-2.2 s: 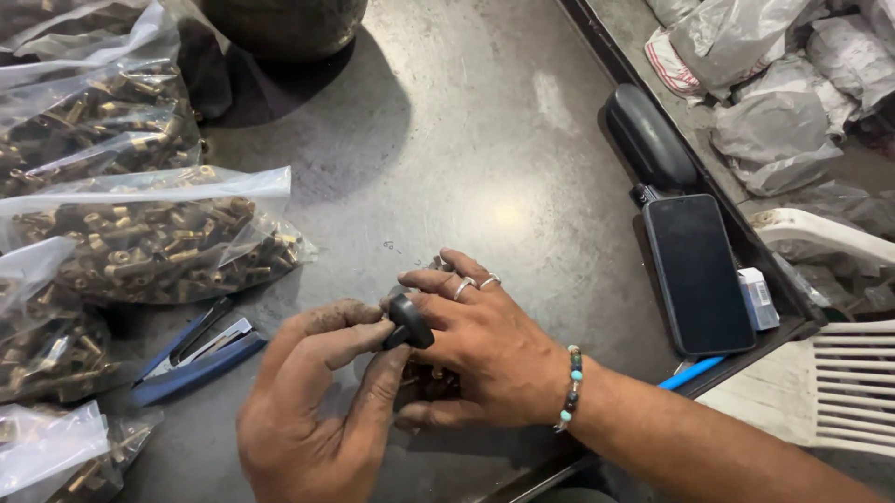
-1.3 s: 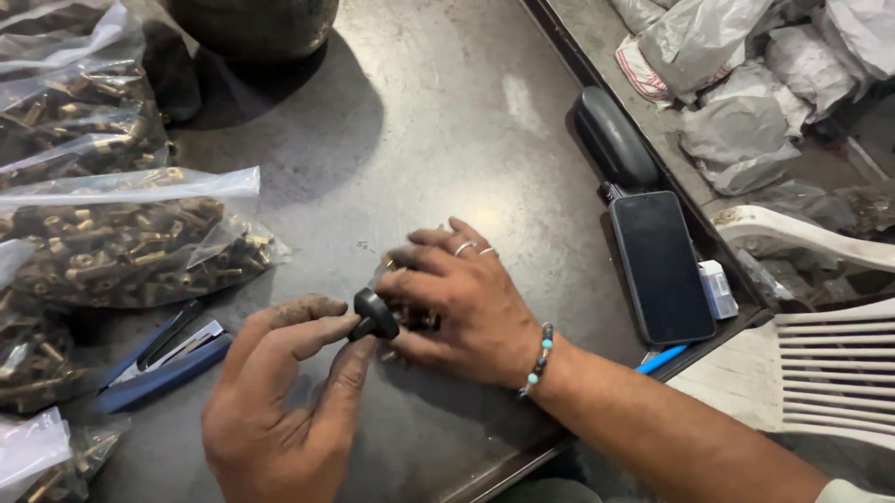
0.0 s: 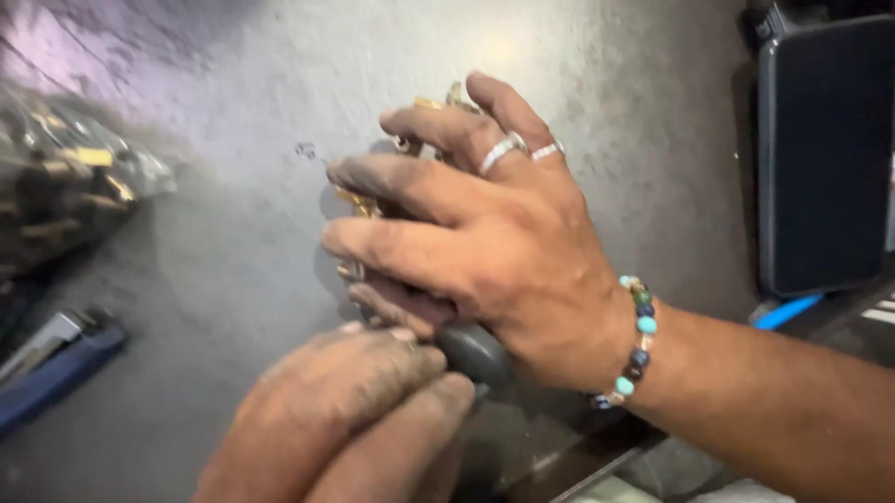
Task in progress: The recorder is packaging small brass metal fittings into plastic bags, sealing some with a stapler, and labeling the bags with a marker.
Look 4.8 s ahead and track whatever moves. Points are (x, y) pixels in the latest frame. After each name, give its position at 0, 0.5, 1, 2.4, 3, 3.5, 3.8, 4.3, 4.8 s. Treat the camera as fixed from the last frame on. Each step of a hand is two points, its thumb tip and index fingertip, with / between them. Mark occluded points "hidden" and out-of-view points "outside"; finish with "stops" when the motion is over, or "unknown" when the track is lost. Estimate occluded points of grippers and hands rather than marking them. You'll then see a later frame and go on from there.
black round knob tool: (473, 356) (458, 376) (427, 408) stops
small pile of loose brass fittings: (392, 210) (461, 201) stops
left hand: (450, 397)/(443, 380) (445, 430)/(448, 403) outside unknown
right hand: (362, 283)/(337, 238) (397, 237)/(389, 123) (410, 265)/(399, 164) outside (149, 491)/(129, 486) outside outside outside outside

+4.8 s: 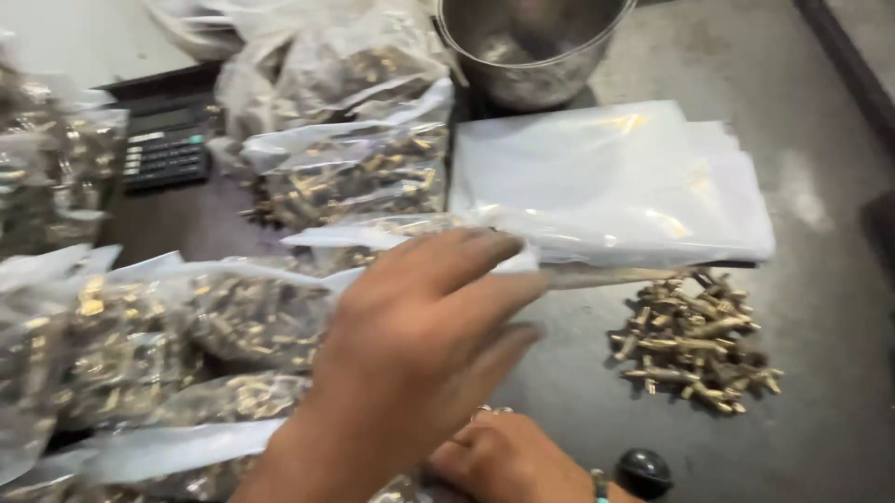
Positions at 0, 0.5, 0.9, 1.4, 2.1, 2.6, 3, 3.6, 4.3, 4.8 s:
plastic bag of brass fittings: (259, 314) (238, 327) (260, 328) (329, 332) (364, 330) (365, 337) (340, 323) (328, 331) (152, 176) (150, 222)
plastic bag of brass fittings: (385, 240) (385, 240) (385, 240) (417, 249) (500, 264) stops
left hand: (520, 338)/(528, 269) (245, 342)/(152, 288) (268, 367)/(151, 261) (289, 388)/(206, 269) (298, 319)/(263, 297) (350, 303)/(283, 227) (293, 272)/(234, 256) (258, 276)/(231, 281) (104, 482)/(114, 466) unknown
right hand: (444, 481)/(419, 459) (321, 437)/(292, 364) (336, 387)/(348, 298) (395, 325)/(365, 255) (386, 327)/(419, 312) (381, 393)/(404, 332) (351, 359)/(395, 317) (332, 374)/(366, 316) (116, 158)/(133, 167) (126, 260)/(177, 235)

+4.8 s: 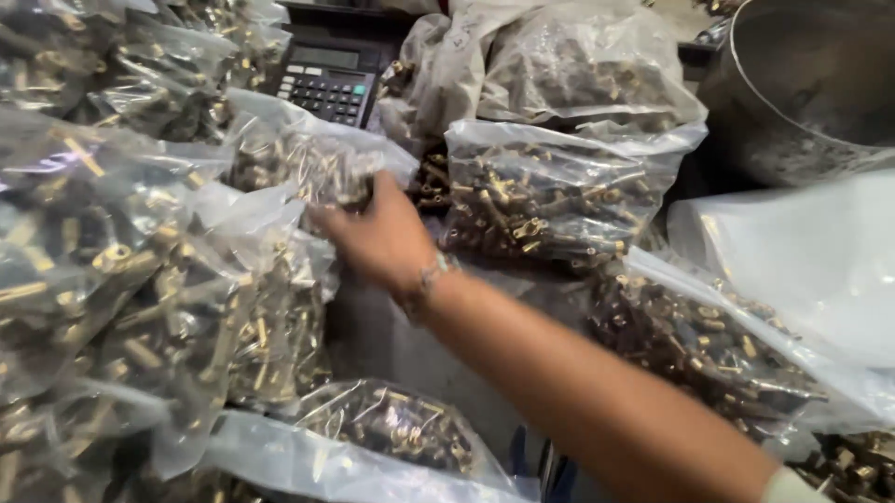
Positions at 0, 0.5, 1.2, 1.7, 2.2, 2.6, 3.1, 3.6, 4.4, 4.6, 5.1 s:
plastic bag of brass fittings: (310, 161) (332, 181) stops
plastic bag of brass fittings: (706, 342) (706, 342) (706, 342) (722, 332) (739, 249) stops
plastic bag of brass fittings: (559, 189) (528, 220) (575, 347) (504, 297) (516, 301) (527, 313) (566, 328) (546, 342) stops
right hand: (318, 211)/(359, 194) (536, 254)/(563, 180) outside (752, 461)/(714, 391) outside outside outside outside outside outside outside

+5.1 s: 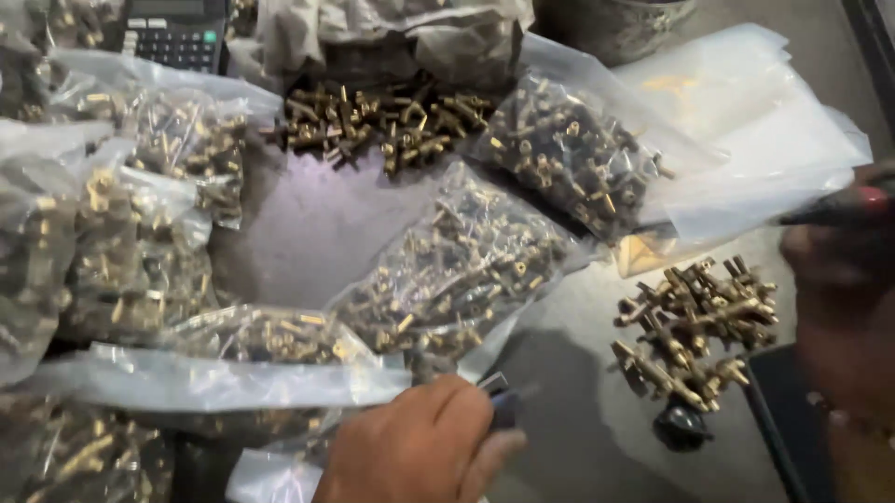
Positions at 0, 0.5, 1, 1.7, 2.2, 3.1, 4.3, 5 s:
plastic bag of brass fittings: (454, 272) (454, 272) (454, 272) (454, 272) (454, 272) (454, 272) (447, 278) (453, 291)
black marker with red band: (846, 210) (491, 222) (482, 221) (499, 201) (504, 195) (605, 368) (565, 330) (565, 330)
black marker cap: (501, 409) hidden hidden hidden hidden (517, 391) (516, 325) (516, 325)
left hand: (515, 454)/(466, 432) (461, 375)/(431, 342) (461, 369)/(428, 342) (464, 371)/(428, 345) (460, 366)/(427, 341) (521, 391)/(469, 396) (422, 234)/(384, 197) (468, 274)/(454, 219)
right hand: (661, 259)/(666, 244) (444, 236)/(449, 227) (438, 236)/(450, 234) (451, 216)/(463, 219) (461, 201)/(472, 203) (584, 387)/(588, 369) (571, 373)/(521, 391) (481, 365)/(487, 342)

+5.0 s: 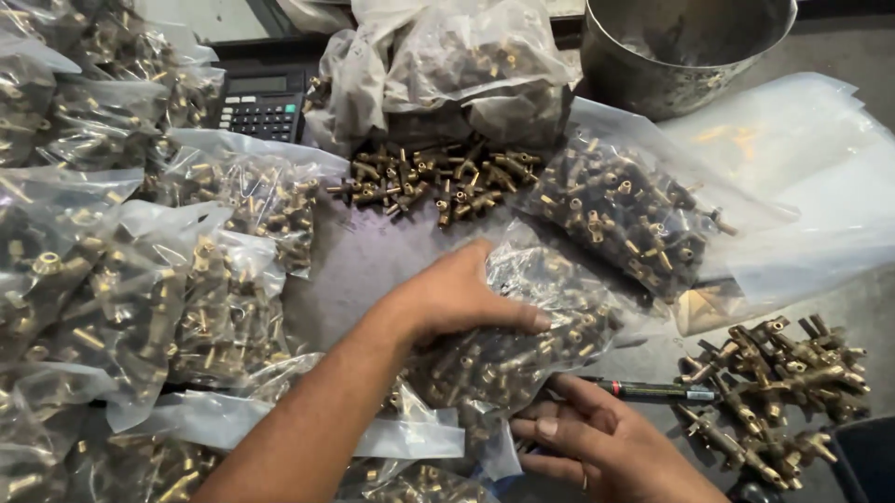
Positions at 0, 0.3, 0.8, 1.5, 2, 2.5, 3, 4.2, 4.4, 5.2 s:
plastic bag of brass fittings: (517, 328) (519, 311) (448, 226) (456, 245) stops
plastic bag of brass fittings: (413, 485) (413, 485) (413, 485) outside outside outside (658, 470) (600, 484) (592, 473) (551, 460)
black marker with red band: (646, 391) (646, 391) (646, 391) (646, 391) (646, 391) (646, 391) (646, 391) (646, 391) (646, 391) (644, 351)
black marker cap: (595, 372) (595, 372) (595, 372) (595, 372) (595, 372) (595, 372) (595, 372) (595, 372) (595, 372) (588, 352)
left hand: (540, 319)/(521, 261) (528, 314)/(496, 234) (464, 244)/(432, 136) outside/(315, 474) (410, 502)/(375, 466) outside/(579, 444) outside/(649, 423) outside/(493, 461) outside/(525, 463) outside/(555, 443)
right hand: (551, 409)/(553, 382) (547, 428)/(547, 376) (619, 404)/(616, 349) outside/(470, 452) (637, 469)/(631, 418) (623, 500)/(607, 433) (670, 443)/(683, 405) outside/(714, 468) outside/(692, 485) (661, 340)/(651, 307)

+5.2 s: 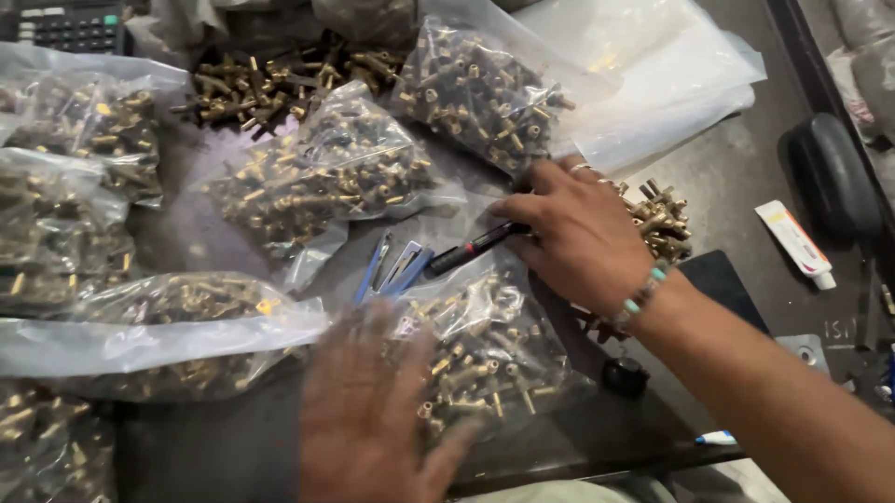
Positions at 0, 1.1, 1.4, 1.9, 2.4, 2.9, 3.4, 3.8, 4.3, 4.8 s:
plastic bag of brass fittings: (168, 335) (168, 335) (168, 335) (168, 335) (168, 335) (187, 347) (232, 434) (225, 443) stops
black marker with red band: (478, 245) (727, 321) (539, 396) (519, 391) (533, 382) (400, 446) (171, 500) outside outside outside
black marker cap: (445, 263) (400, 414) (390, 452) (389, 449) (391, 449) (294, 471) (166, 499) outside outside outside
left hand: (466, 425)/(407, 344) (416, 478)/(405, 443) (395, 470)/(379, 450) (402, 463)/(385, 443) (402, 462)/(388, 436) (130, 443)/(101, 425) (174, 484)/(138, 464) outside outside outside
right hand: (512, 244)/(501, 214) (670, 321)/(653, 324) (512, 376)/(518, 357) (499, 374)/(506, 363) (508, 355)/(508, 338) (449, 377)/(448, 351) (360, 368)/(364, 341) (177, 475)/(184, 453) (166, 485)/(178, 465) (179, 445)/(190, 432)

